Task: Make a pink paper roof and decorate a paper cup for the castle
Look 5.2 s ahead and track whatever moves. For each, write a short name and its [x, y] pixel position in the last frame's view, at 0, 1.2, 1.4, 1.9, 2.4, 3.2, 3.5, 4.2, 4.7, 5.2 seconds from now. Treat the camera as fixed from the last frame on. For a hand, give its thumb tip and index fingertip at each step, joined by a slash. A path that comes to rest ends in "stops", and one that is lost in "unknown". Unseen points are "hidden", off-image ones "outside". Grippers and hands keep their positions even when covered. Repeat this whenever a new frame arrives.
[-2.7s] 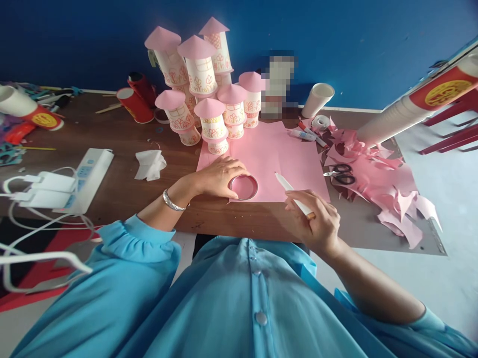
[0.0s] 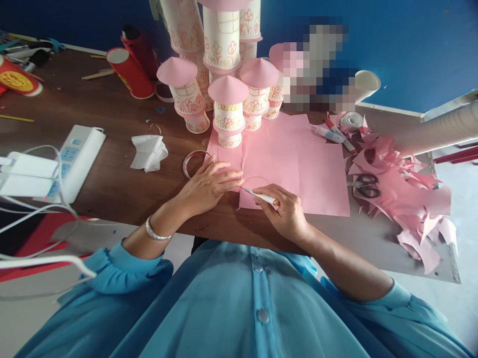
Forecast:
thin tape ring: [198, 165] [198, 165] [198, 165] [198, 165] [198, 165] [198, 165] [198, 165] [198, 165] [200, 164] [192, 156]
white marker pen: [262, 198] [264, 202] [264, 203] [266, 206] [271, 210] [281, 209] [286, 209] [353, 164] [328, 163] [341, 160]
left hand: [225, 185]/[244, 185] [225, 185]/[243, 182] [225, 185]/[244, 182] [225, 185]/[243, 183] [226, 185]/[245, 183] [225, 185]/[244, 183] [225, 184]/[244, 182] [223, 179]/[244, 173] [208, 176]/[202, 147] [193, 167]/[192, 164]
right hand: [257, 197]/[250, 194] [258, 202]/[251, 201] [258, 203]/[252, 200] [260, 206]/[253, 204] [263, 211]/[257, 208] [273, 210]/[267, 210] [278, 209]/[272, 209] [337, 172]/[335, 161] [322, 168]/[315, 162] [332, 167]/[327, 159]

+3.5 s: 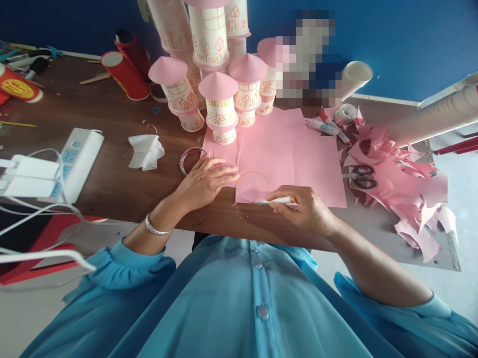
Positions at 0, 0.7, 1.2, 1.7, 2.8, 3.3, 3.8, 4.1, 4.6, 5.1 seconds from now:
thin tape ring: [193, 162] [193, 162] [195, 161] [187, 154] [179, 150] stops
white marker pen: [277, 200] [339, 152] [319, 153] [332, 150] [317, 164] [308, 168] [303, 161] [356, 119] [335, 119] [349, 128]
small orange marker cap: hidden hidden [217, 162] [217, 162] [279, 154] [281, 162] [285, 156] [303, 139] [328, 113] [335, 115]
left hand: [221, 180]/[239, 178] [218, 175]/[238, 168] [204, 173]/[196, 145] [189, 165]/[188, 162] [274, 158]/[275, 154] [277, 167]/[277, 165] [274, 166]/[279, 156] [257, 154]/[263, 149] [253, 155]/[259, 152] [250, 156]/[254, 145]
right hand: [272, 201]/[267, 202] [326, 161]/[326, 151] [314, 160]/[307, 154] [323, 158]/[319, 151] [305, 167]/[296, 164] [298, 170]/[289, 170] [299, 166]/[290, 160] [353, 129]/[343, 119] [325, 139]/[318, 134] [298, 191]/[298, 187]

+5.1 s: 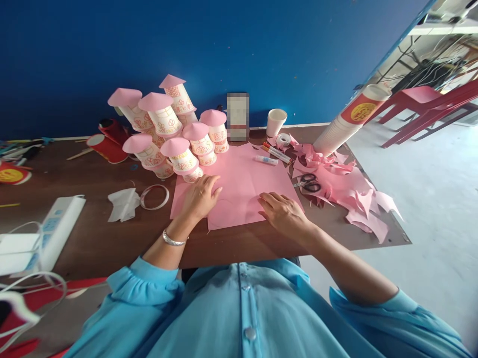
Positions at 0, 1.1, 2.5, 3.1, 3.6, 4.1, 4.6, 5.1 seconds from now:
pink paper sheet: [250, 195] [250, 195] [255, 196] [257, 202] [262, 202] [262, 199] [273, 195] [274, 165]
black-handled scissors: [306, 183] [318, 176] [268, 221] [286, 227] [291, 218] [293, 219] [273, 246] [276, 245]
left hand: [217, 188]/[219, 178] [210, 227]/[209, 231] [215, 215]/[218, 235] [234, 220]/[219, 233] [242, 211]/[228, 222] [241, 207]/[237, 214] [256, 204]/[252, 207] [268, 164]/[268, 160]
right hand: [262, 208]/[262, 205] [337, 172]/[329, 177] [276, 215]/[263, 211] [286, 224]/[280, 217] [281, 230]/[279, 216] [281, 230]/[282, 216] [274, 264]/[262, 248] [285, 264]/[263, 250]

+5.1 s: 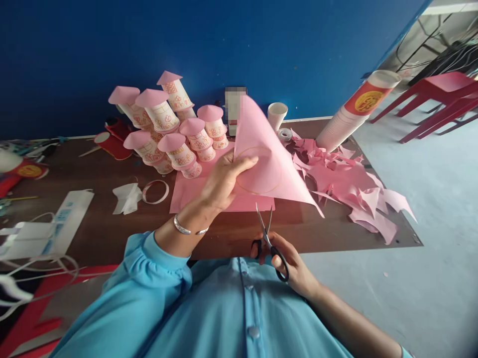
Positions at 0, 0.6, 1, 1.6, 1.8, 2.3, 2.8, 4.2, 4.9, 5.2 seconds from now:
pink paper sheet: [267, 159] [273, 193] [260, 187] [262, 181] [261, 181] [262, 181] [264, 182] [251, 189] stops
black-handled scissors: [267, 240] [268, 238] [252, 233] [246, 212] [243, 216] [244, 221] [246, 223] [267, 235] [264, 242] [265, 242]
left hand: [257, 157]/[259, 153] [244, 194]/[241, 192] [234, 196]/[230, 194] [238, 189]/[232, 188] [235, 194]/[232, 193] [238, 198]/[234, 193] [239, 201]/[238, 196] [239, 211]/[238, 211] [250, 216]/[253, 221] [249, 215]/[252, 218]
right hand: [274, 259]/[255, 245] [273, 249]/[258, 249] [252, 239]/[242, 239] [245, 212]/[237, 219] [244, 217]/[235, 228] [246, 221]/[233, 232] [249, 223]/[235, 233] [270, 236]/[260, 248] [268, 247]/[257, 258] [268, 246]/[258, 258]

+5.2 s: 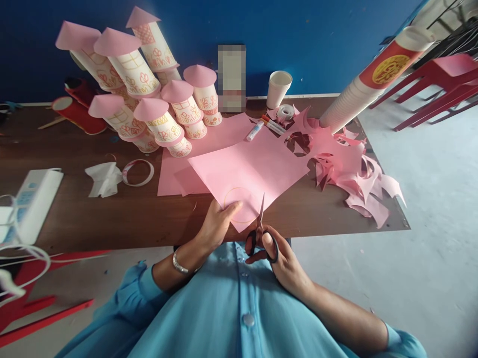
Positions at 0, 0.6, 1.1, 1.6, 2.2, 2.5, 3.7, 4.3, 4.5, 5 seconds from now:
pink paper sheet: [249, 174] [248, 170] [248, 169] [247, 168] [247, 168] [247, 169] [246, 167] [244, 165] [243, 165] [241, 162]
black-handled scissors: [260, 228] [258, 221] [259, 221] [258, 222] [256, 223] [254, 223] [252, 222] [251, 219] [252, 215] [245, 202]
left hand: [243, 200]/[247, 203] [241, 194]/[242, 191] [241, 193]/[242, 191] [240, 193]/[241, 192] [238, 194]/[237, 190] [236, 194]/[234, 192] [228, 192]/[227, 188] [224, 188]/[223, 185] [224, 188]/[220, 188] [223, 186]/[214, 187]
right hand: [264, 232]/[252, 244] [260, 225]/[251, 237] [261, 226]/[252, 235] [260, 226]/[252, 236] [259, 227]/[250, 238] [257, 226]/[248, 236] [254, 225]/[244, 233] [253, 221]/[242, 229] [253, 218]/[243, 225] [243, 204]/[249, 220]

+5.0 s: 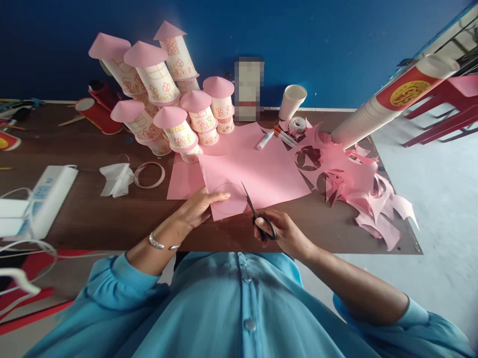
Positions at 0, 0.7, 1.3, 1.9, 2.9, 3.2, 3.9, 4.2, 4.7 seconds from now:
black-handled scissors: [255, 215] [253, 211] [254, 210] [254, 211] [283, 208] [266, 201] [247, 193] stops
left hand: [234, 196]/[225, 195] [233, 192]/[232, 190] [233, 193]/[230, 192] [229, 192]/[225, 195] [221, 185]/[218, 184] unknown
right hand: [255, 218]/[258, 233] [253, 213]/[256, 229] [255, 213]/[259, 231] [253, 214]/[259, 230] [280, 217]/[274, 220] [267, 201]/[263, 214] [247, 198]/[253, 208] stops

